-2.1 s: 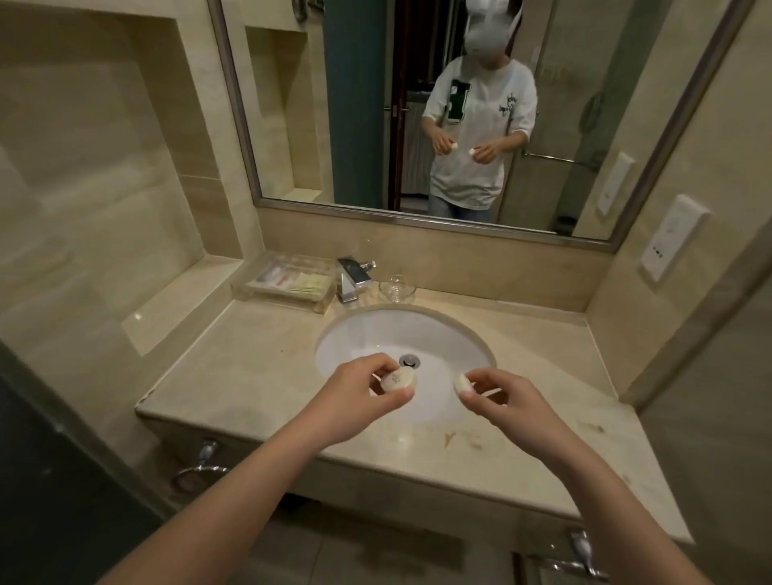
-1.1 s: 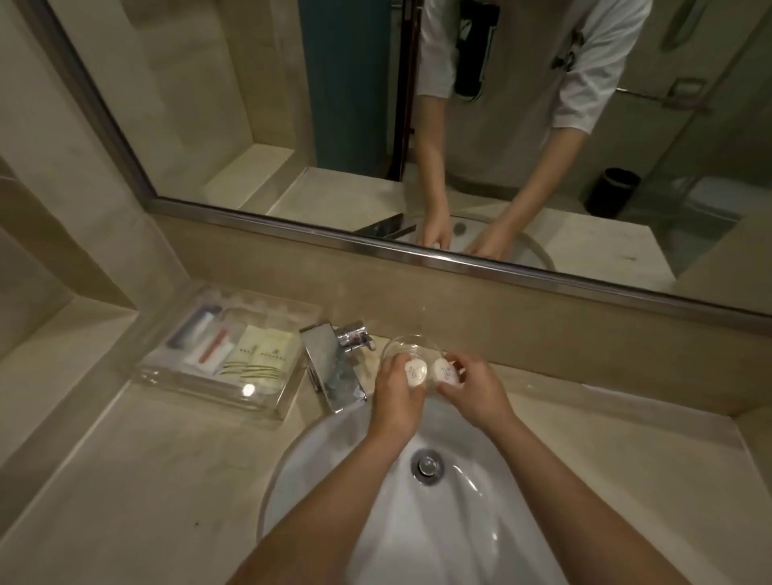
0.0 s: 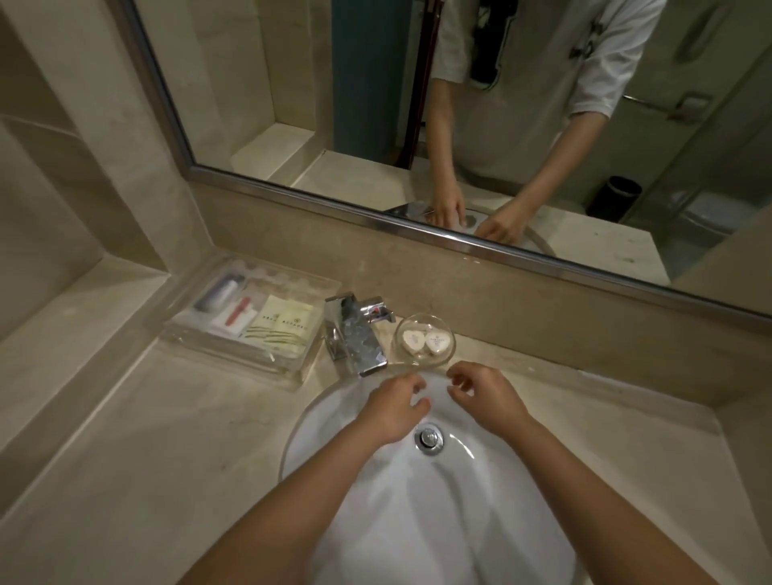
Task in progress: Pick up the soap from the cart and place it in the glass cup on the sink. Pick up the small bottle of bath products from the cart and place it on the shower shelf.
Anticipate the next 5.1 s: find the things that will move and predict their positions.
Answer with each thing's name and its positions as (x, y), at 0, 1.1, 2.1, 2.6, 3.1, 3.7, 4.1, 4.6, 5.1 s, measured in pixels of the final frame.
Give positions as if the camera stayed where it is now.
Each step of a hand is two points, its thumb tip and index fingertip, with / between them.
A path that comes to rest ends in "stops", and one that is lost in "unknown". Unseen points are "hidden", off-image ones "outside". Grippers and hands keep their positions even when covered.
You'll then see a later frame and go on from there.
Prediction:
right hand: (449, 388)/(446, 376) outside unknown

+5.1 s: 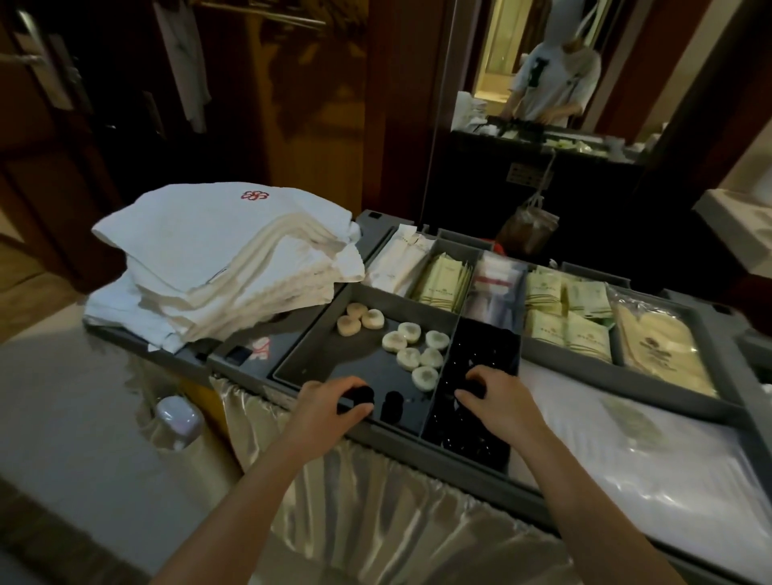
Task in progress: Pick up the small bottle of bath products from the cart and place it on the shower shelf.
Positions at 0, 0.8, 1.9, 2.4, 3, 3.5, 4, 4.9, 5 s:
small dark bottle with beige label: (361, 397) (361, 400) outside hidden hidden hidden hidden hidden hidden
small dark bottle with white label: (475, 391) (486, 368) outside hidden hidden hidden hidden hidden hidden
left hand: (371, 400)/(369, 388) (369, 399)/(370, 387) outside unknown
right hand: (456, 386)/(462, 374) (505, 336)/(496, 347) outside unknown

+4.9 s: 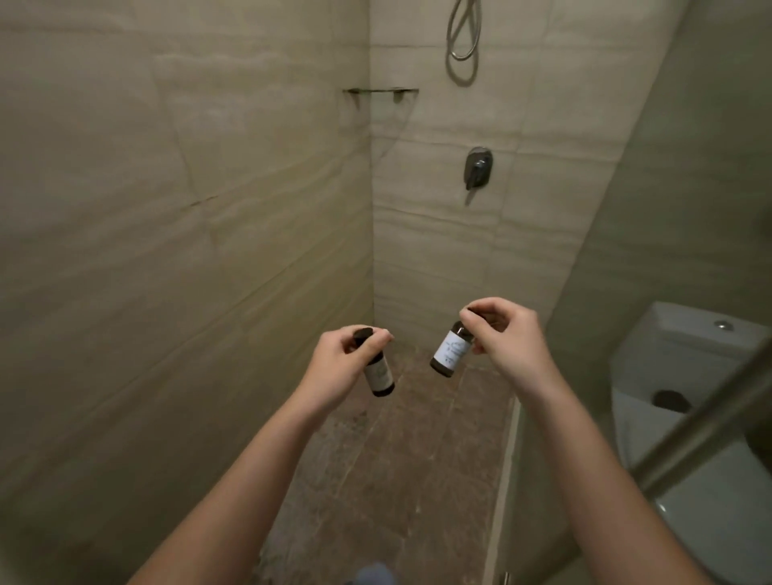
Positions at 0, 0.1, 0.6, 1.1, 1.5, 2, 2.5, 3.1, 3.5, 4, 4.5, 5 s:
small dark bottle with beige label: (375, 364) (386, 324) (362, 166) (372, 106) (377, 68) (377, 69) (379, 72) (382, 63) hidden hidden hidden hidden
small dark bottle with white label: (452, 349) (453, 319) (407, 177) (400, 107) (399, 67) (389, 70) (390, 70) (390, 64) hidden hidden hidden hidden
left hand: (384, 331)/(390, 340) (393, 296)/(396, 303) (368, 157)/(368, 152) (375, 98)/(375, 97) (375, 58)/(376, 60) (378, 62)/(376, 64) (380, 67)/(378, 64) (351, 67)/(348, 68) (283, 115)/(276, 119) (221, 250)/(211, 257) (233, 457)/(227, 463) outside
right hand: (461, 312)/(461, 314) (460, 288)/(459, 289) (410, 161)/(409, 157) (403, 95)/(403, 93) (397, 59)/(397, 58) (381, 62)/(382, 62) (382, 62)/(381, 54) (350, 62)/(348, 62) (278, 100)/(274, 104) (211, 225)/(205, 232) (209, 423)/(200, 444) outside

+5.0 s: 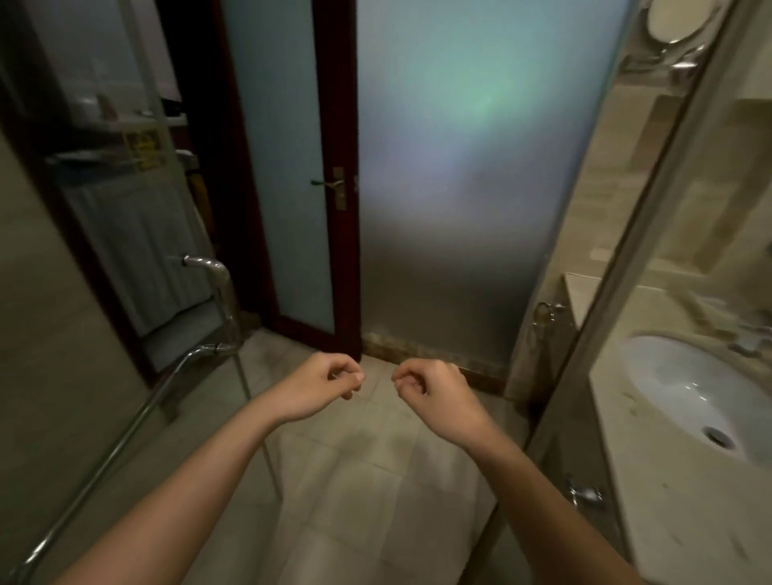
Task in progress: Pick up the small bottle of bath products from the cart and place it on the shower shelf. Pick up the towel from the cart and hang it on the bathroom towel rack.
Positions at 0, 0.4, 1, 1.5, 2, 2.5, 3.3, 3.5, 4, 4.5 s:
left hand: (364, 375)/(365, 381) (351, 313)/(355, 320) (343, 216)/(347, 222) (317, 192)/(321, 196) (249, 184)/(252, 188) (174, 161)/(180, 163) (100, 151)/(105, 150) (70, 148)/(75, 148) outside outside
right hand: (398, 378)/(386, 380) (380, 320)/(370, 324) (364, 219)/(359, 221) (338, 193)/(331, 194) (268, 184)/(263, 183) (199, 160)/(195, 161) (120, 152)/(119, 151) (95, 152)/(92, 152) (20, 148)/(18, 150) outside

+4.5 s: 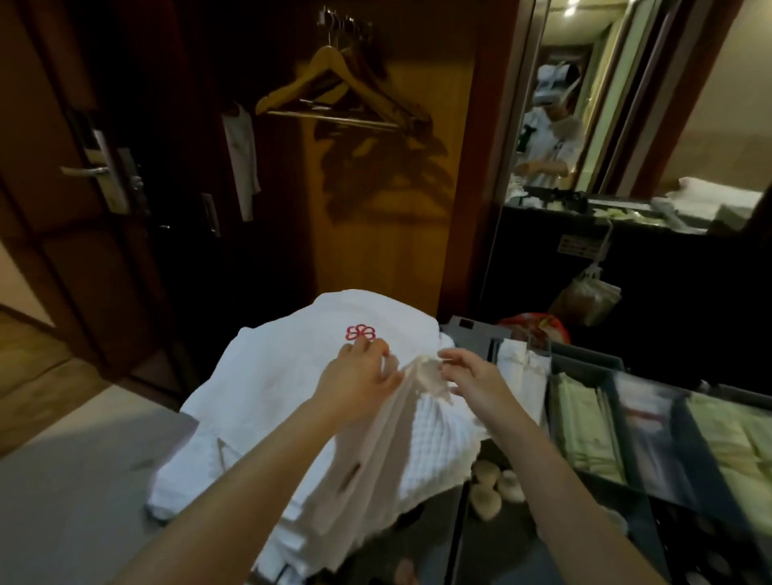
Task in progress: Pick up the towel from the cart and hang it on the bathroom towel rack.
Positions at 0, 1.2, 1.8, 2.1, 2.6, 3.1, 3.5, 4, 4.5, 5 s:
white towel with red flower logo: (302, 368) (288, 331) (223, 354) (253, 367) (319, 383) (331, 387) (330, 383) (302, 380) (305, 397) (289, 407)
left hand: (402, 367)/(386, 348) (253, 293)/(256, 302) (161, 319)/(158, 317) (202, 331)/(196, 317) (267, 330)/(255, 350) (285, 332)/(274, 343) (277, 339)/(266, 345) (229, 340)/(225, 348) (210, 380)/(209, 408) (192, 400)/(190, 403)
right hand: (441, 361)/(432, 353) (296, 262)/(307, 248) (199, 290)/(217, 272) (228, 304)/(233, 295) (341, 302)/(341, 313) (354, 302)/(361, 303) (360, 273)/(363, 272) (341, 266)/(348, 267) (321, 287)/(332, 286) (261, 315)/(271, 321)

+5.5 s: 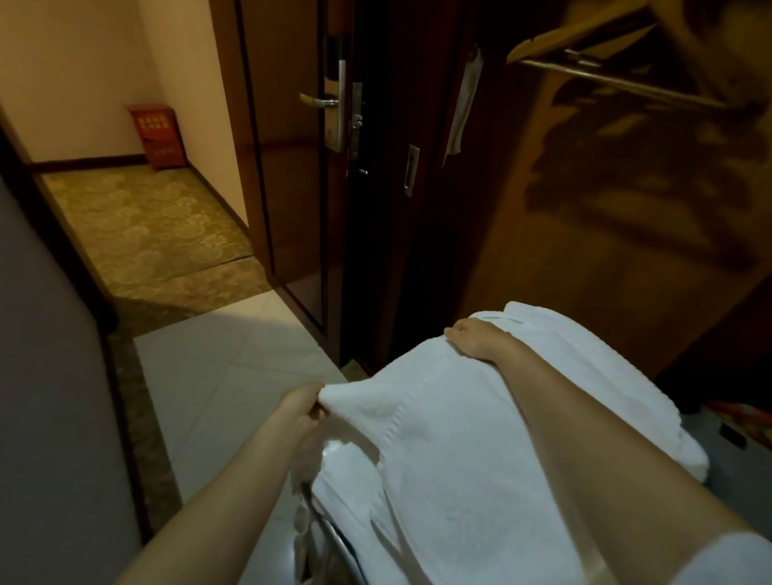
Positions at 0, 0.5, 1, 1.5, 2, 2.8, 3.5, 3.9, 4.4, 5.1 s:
white towel with red flower logo: (440, 428) (461, 413) (482, 408) (460, 401) (424, 411) (417, 369) (429, 298) (433, 335) (470, 360) (518, 406)
left hand: (323, 389)/(333, 391) (387, 344)/(390, 348) (461, 362)/(447, 372) (408, 352)/(405, 363) (368, 398)/(366, 415) (349, 366)/(346, 377) (383, 218)/(385, 238) (489, 272)/(485, 285) (511, 374)/(501, 383) (507, 430)/(500, 463)
right hand: (446, 326)/(454, 328) (508, 320)/(510, 323) (554, 316)/(554, 316) (509, 307)/(513, 304) (434, 326)/(435, 317) (469, 271)/(464, 274) (573, 212)/(567, 223) (484, 270)/(469, 294) (494, 294)/(485, 278) (609, 365)/(632, 357)

